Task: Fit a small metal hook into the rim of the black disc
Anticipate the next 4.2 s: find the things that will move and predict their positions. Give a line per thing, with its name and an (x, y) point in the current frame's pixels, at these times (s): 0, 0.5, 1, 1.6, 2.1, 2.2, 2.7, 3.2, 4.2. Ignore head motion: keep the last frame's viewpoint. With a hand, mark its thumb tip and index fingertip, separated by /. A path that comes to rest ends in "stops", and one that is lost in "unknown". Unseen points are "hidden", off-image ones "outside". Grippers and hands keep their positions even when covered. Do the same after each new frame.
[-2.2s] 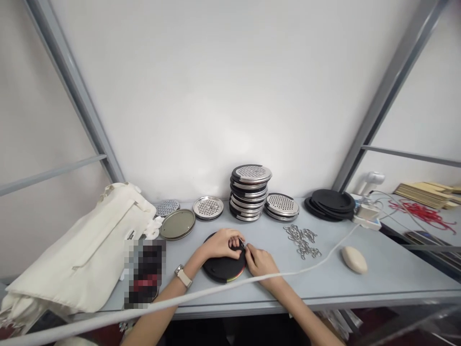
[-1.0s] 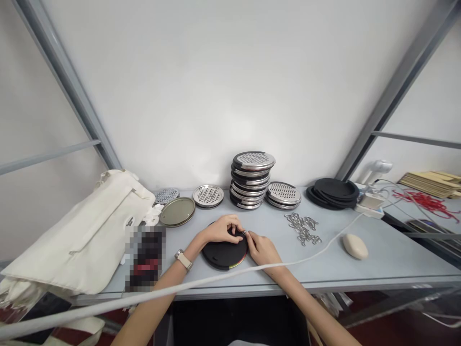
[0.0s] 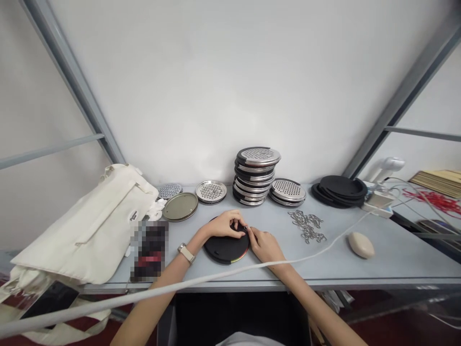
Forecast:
left hand: (242, 236)/(245, 229) (243, 236)/(246, 230) (244, 235)/(248, 230) (245, 237)/(245, 229) (243, 236)/(251, 225) stops

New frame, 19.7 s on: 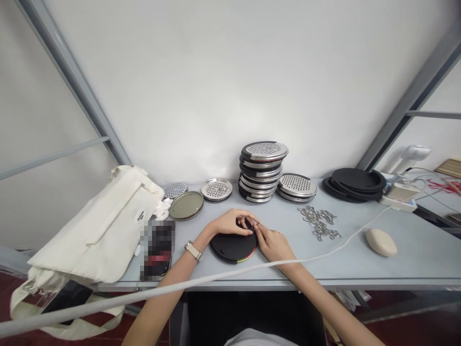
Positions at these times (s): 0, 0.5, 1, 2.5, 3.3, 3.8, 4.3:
right hand: (257, 230)/(254, 230) (257, 230)/(255, 231) (260, 233)/(257, 239) (258, 233)/(258, 240) stops

